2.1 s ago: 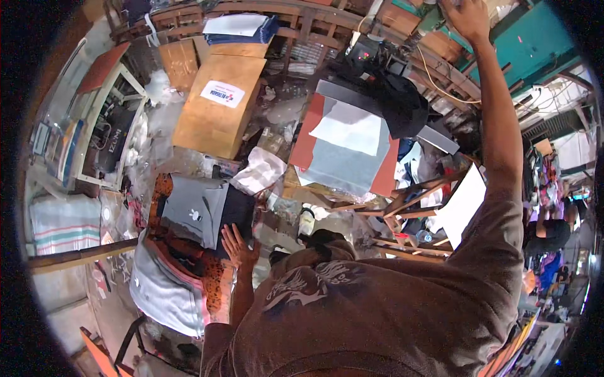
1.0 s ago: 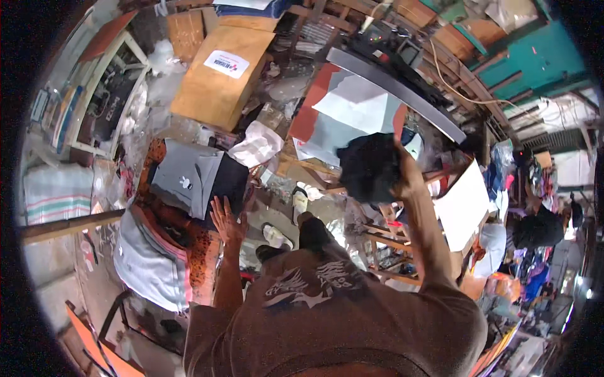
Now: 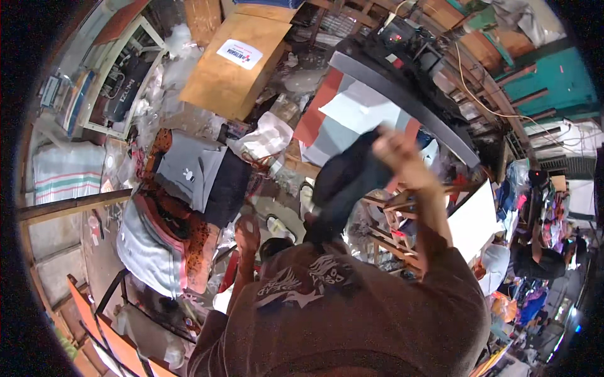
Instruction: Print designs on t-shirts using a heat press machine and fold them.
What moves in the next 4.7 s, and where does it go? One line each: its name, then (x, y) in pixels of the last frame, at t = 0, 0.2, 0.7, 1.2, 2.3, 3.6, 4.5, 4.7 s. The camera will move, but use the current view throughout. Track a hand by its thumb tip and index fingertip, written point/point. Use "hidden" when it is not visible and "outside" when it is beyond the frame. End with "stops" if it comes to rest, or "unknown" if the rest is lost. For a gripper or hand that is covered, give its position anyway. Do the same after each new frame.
black cloth: (347, 179) (447, 96) (426, 83) stops
white protective sheet: (359, 108) (359, 108) (359, 108) (372, 113) (358, 105) (411, 143) (466, 101) (451, 79)
gray shirt with bunny print: (335, 139) (335, 139) (335, 139) (335, 139) (335, 139) (364, 151) (357, 140) (358, 142)
left hand: (254, 221)/(250, 217) (246, 218)/(242, 214) (240, 240)/(236, 236) (237, 241)/(234, 239) (256, 206)/(253, 204) (336, 145)/(336, 135) (296, 147)/(294, 148) (293, 143)/(296, 148)
right hand: (381, 144)/(379, 137) (491, 75)/(478, 68) (378, 114)/(380, 107) (328, 109)/(333, 108) (334, 106)/(335, 108) (429, 150)/(426, 150) (470, 46)/(467, 44) (432, 34)/(432, 40)

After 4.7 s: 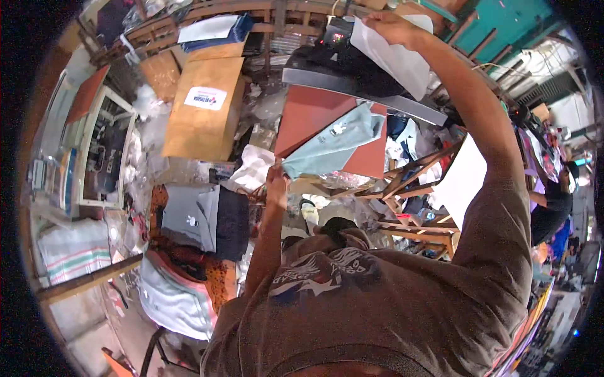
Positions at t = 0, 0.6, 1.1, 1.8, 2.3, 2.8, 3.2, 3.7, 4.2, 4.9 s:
white protective sheet: (394, 55) (385, 46) (387, 59) stops
gray shirt with bunny print: (335, 143) (335, 146) (335, 147) (264, 147) (157, 234) (105, 280) (86, 282) (136, 308) (170, 308) (164, 301)
left hand: (277, 163)/(281, 167) (295, 180)/(294, 175) (288, 165)/(296, 161) (250, 167)/(250, 180) (98, 302)/(103, 291) unknown
right hand: (362, 22)/(366, 28) (392, 53)/(391, 46) (414, 46)/(413, 41) (282, 128)/(276, 125) (131, 222)/(130, 208) (42, 263)/(42, 258) unknown

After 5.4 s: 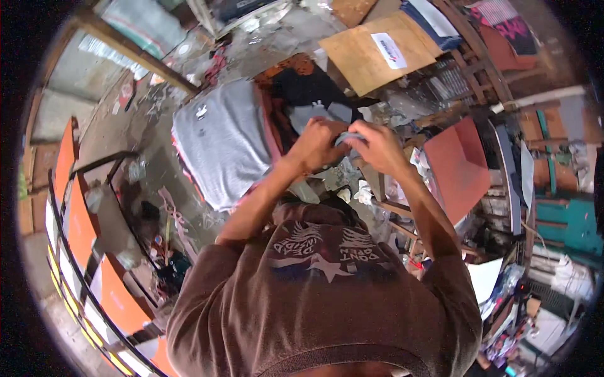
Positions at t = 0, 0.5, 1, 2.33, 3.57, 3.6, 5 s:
white protective sheet: (527, 179) (527, 179) (527, 179) (527, 179) (527, 179) (527, 179) (541, 186)
gray shirt with bunny print: (326, 127) (460, 128) (499, 221) (448, 175) (422, 185) (422, 185) (430, 188)
left hand: (346, 149)/(348, 128) (464, 88)/(459, 86) (476, 225)/(484, 218) (406, 191)/(410, 188) (444, 143)/(441, 138) (444, 143)/(441, 137) (423, 182)/(423, 171)
right hand: (351, 139)/(355, 131) (488, 122)/(484, 127) (504, 274)/(506, 264) (426, 223)/(427, 221) (467, 184)/(468, 183) (467, 184)/(467, 183) (518, 198)/(533, 188)

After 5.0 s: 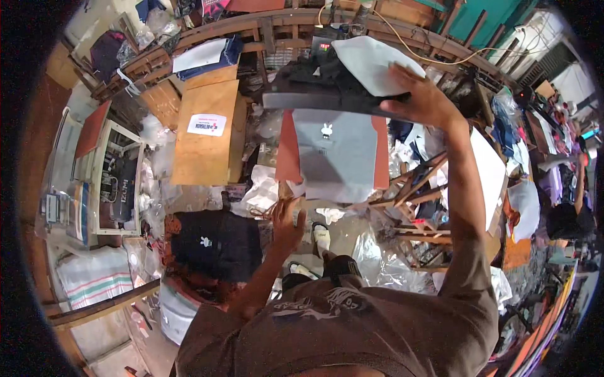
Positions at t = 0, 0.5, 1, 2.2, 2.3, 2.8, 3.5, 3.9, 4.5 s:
white protective sheet: (376, 64) (296, 222) (324, 183) (252, 197) (252, 197) hidden hidden hidden hidden
heat press upper plate with lever: (340, 92) (340, 92) (340, 92) (330, 133) (329, 136) (292, 174) (267, 225) (223, 293) (223, 293)
left hand: (303, 212)/(296, 199) (272, 229)/(271, 215) (306, 183)/(314, 184) (284, 246)/(282, 245) (275, 260)/(272, 261) (244, 262)/(245, 286) (241, 260)/(240, 270) (227, 255)/(228, 258) (212, 247)/(219, 251)
right hand: (385, 104)/(389, 66) (349, 229)/(355, 227) (352, 160)/(349, 162) unknown

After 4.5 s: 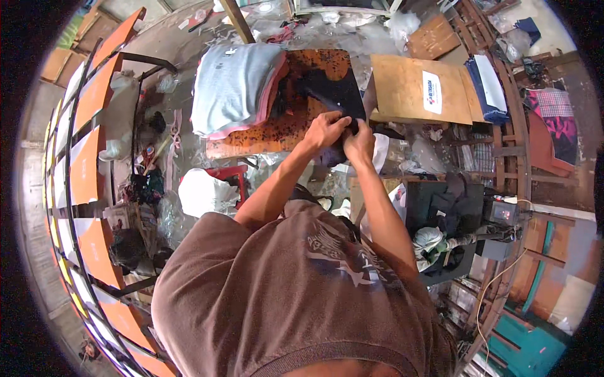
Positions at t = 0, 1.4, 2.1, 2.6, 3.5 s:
stack of black shirts: (335, 108) (345, 76) (341, 62) (330, 102) (329, 99)
left hand: (348, 119)/(338, 123) (329, 41)/(334, 24) (330, 84)/(341, 67) (329, 139)/(324, 127) (328, 77)/(318, 64)
right hand: (343, 129)/(353, 120) (395, 43)/(387, 40) (378, 71)/(371, 70) (356, 142)/(357, 142) (352, 153)/(355, 155)

